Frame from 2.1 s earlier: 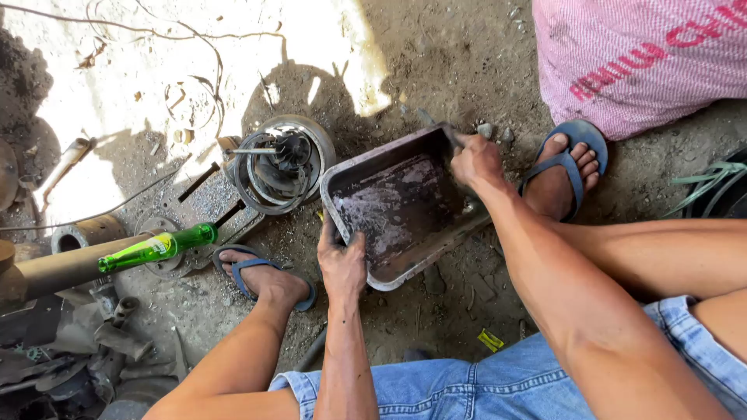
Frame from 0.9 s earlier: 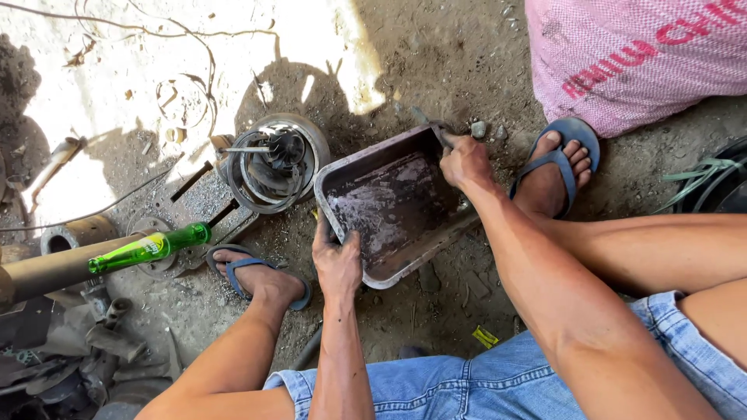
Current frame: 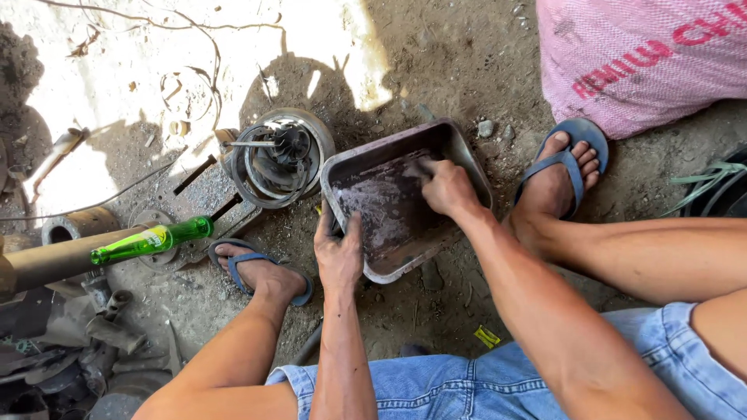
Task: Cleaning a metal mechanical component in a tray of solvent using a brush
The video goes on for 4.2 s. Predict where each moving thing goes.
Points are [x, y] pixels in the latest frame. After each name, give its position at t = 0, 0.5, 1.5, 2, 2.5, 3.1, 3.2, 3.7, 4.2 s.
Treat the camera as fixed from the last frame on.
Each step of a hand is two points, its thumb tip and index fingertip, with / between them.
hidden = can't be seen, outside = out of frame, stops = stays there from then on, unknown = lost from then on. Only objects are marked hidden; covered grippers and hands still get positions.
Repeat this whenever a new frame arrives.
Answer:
long thin hacksaw blade: [430, 173] hidden hidden hidden hidden [416, 207] [420, 192] [431, 198] [418, 198]
left hand: [355, 212]/[323, 200] [328, 200]/[322, 195] [334, 203]/[329, 195] [331, 203]/[326, 195] [332, 202]/[327, 195] [327, 202]/[325, 198] [326, 203]/[324, 198] [317, 202]/[322, 197] [301, 209]/[321, 207]
right hand: [423, 180]/[417, 171] [377, 203]/[371, 198] [363, 229]/[355, 227] [396, 212]/[387, 209] [374, 220]/[363, 223] [377, 206]/[369, 208] [382, 208]/[373, 210] [373, 200]/[366, 203] [357, 201]/[353, 206]

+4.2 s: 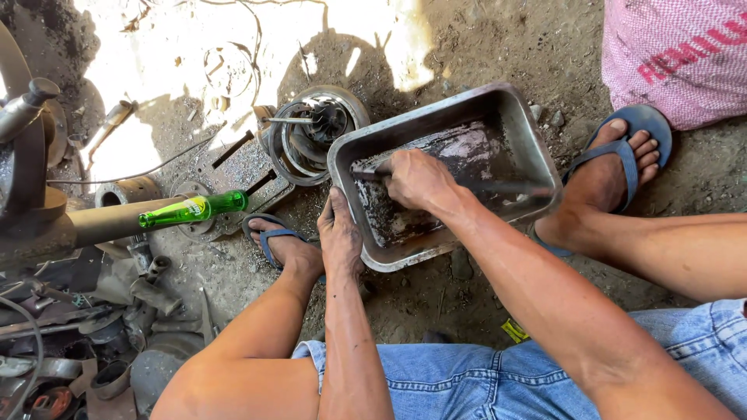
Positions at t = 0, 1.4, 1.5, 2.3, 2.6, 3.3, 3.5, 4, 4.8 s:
rectangular metal tray: [444, 175] [427, 177] [427, 173] [427, 164] [424, 167] [410, 168] [402, 173] [409, 177] [415, 175]
long thin hacksaw blade: [455, 183] [457, 167] [459, 161] [466, 151] [467, 154] [479, 181] [488, 169] [502, 188] [480, 193]
left hand: [337, 188]/[356, 186] [329, 186]/[327, 175] [328, 186]/[326, 175] [316, 193]/[317, 176] [314, 189]/[314, 172] [326, 195]/[316, 179] [333, 192]/[320, 175] [346, 189]/[334, 177] [351, 189]/[341, 185]
right hand: [392, 184]/[387, 188] [402, 177]/[389, 177] [407, 202]/[401, 202] [397, 181]/[392, 180] [404, 202]/[400, 198] [415, 231]/[418, 223] [430, 214]/[433, 209] [427, 221]/[432, 218] [429, 229]/[433, 228]

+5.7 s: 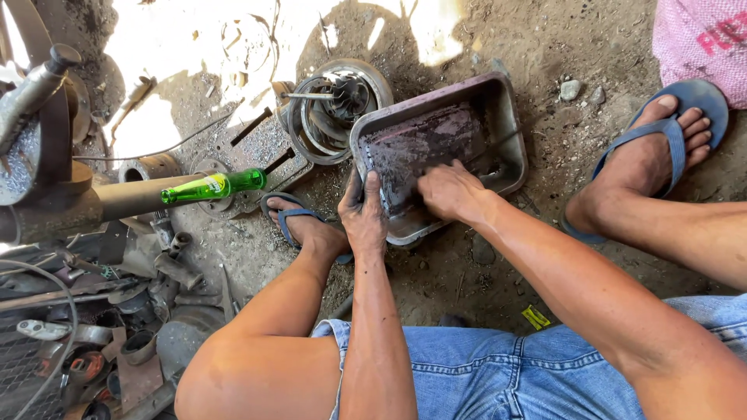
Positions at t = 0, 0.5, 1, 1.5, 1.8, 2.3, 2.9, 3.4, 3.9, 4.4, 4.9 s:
rectangular metal tray: [438, 156] [439, 156] [439, 155] [438, 156] [437, 156] [450, 162] [455, 160] [381, 15] outside [418, 112] [436, 131]
long thin hacksaw blade: [469, 161] [469, 172] [472, 161] [467, 168] [471, 163] [491, 156] [481, 172] [494, 167] [510, 161] [532, 154] [500, 154]
left hand: [378, 169]/[361, 160] [375, 170]/[360, 159] [374, 169]/[362, 161] [372, 167]/[361, 158] [368, 169]/[358, 158] [382, 200]/[358, 165] [375, 196]/[355, 160] [383, 78]/[337, 7] [394, 35]/outside [334, 168]/[297, 127] [342, 197]/[314, 157]
right hand: [418, 196]/[425, 198] [425, 189]/[423, 192] [422, 190]/[424, 193] [414, 198]/[417, 208] [417, 197]/[422, 204] [425, 159]/[419, 153] [423, 175]/[405, 164] outside outside [426, 159]/[396, 145] [410, 171]/[393, 164]

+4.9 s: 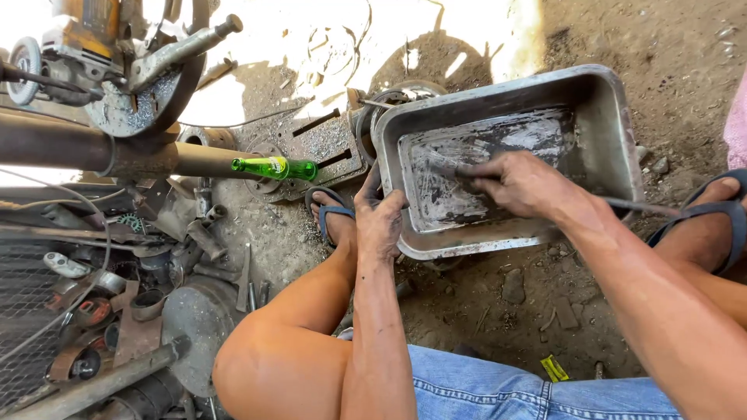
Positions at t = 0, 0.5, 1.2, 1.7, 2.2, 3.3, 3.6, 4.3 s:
rectangular metal tray: [508, 162] [518, 161] [522, 170] [525, 164] [531, 168] [519, 154] stops
long thin hacksaw blade: [572, 194] [571, 198] [553, 206] [574, 190] [536, 200] [505, 183] [490, 185] [484, 188]
left hand: [404, 203]/[385, 161] [410, 202]/[395, 158] [418, 207]/[407, 162] [420, 207]/[406, 160] [422, 208]/[410, 163] [438, 209]/[403, 155] [442, 206]/[398, 155] [444, 204]/[402, 160]

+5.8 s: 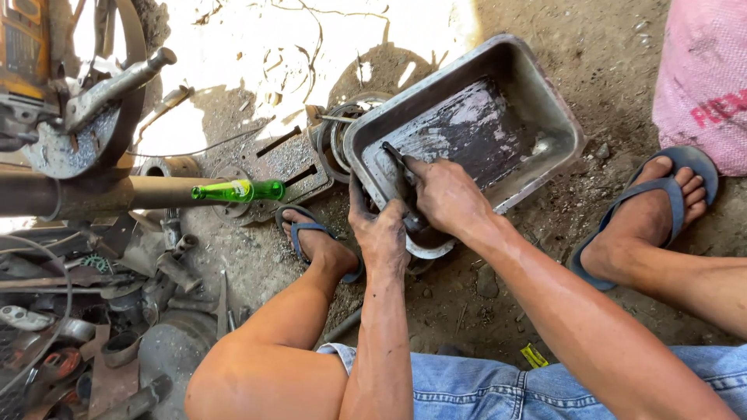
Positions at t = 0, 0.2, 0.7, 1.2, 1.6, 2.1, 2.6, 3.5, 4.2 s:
rectangular metal tray: [462, 145] [461, 145] [460, 149] [458, 145] [449, 141] [449, 138] [448, 141] [452, 150] [456, 101]
long thin hacksaw blade: [437, 194] [434, 197] [438, 193] [440, 194] [441, 194] [436, 192] [442, 187] [466, 175] [632, 95]
left hand: [406, 206]/[361, 167] [406, 207]/[357, 168] [409, 207]/[362, 169] [408, 203]/[358, 164] [404, 202]/[352, 162] [401, 202]/[351, 166] [395, 206]/[341, 167] [405, 209]/[354, 169] [453, 173]/[439, 121]
right hand: [419, 187]/[403, 176] [414, 182]/[397, 172] [422, 192]/[408, 182] [412, 203]/[399, 203] [426, 196]/[410, 191] [429, 183]/[414, 172] [426, 186]/[411, 170] [442, 168]/[430, 162] [610, 93]/[608, 69]

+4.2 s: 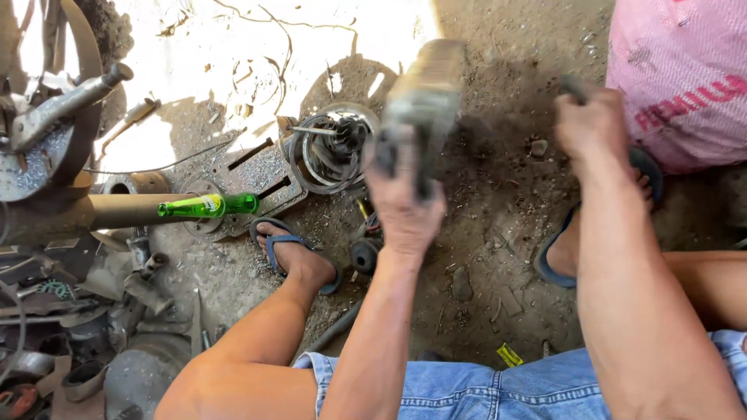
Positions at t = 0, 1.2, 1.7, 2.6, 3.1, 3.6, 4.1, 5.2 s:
rectangular metal tray: [420, 111] [431, 181] [425, 151] [423, 154] [423, 158] [426, 164] [428, 167] [422, 164]
long thin hacksaw blade: [584, 103] [506, 287] [502, 268] [486, 256] [488, 259] [491, 271] [499, 272] [505, 271]
left hand: [422, 180]/[404, 132] [388, 210]/[359, 207] [404, 206]/[372, 201] [396, 223]/[370, 209] [395, 229]/[368, 212] [392, 231]/[368, 218] [395, 229]/[371, 216] [396, 194]/[374, 183]
right hand: [564, 100]/[561, 78] [459, 241]/[454, 220] [476, 251]/[479, 233] [459, 243]/[464, 242] [463, 238]/[471, 239] [463, 251]/[467, 251] [468, 243]/[475, 245] [471, 258]/[467, 258]

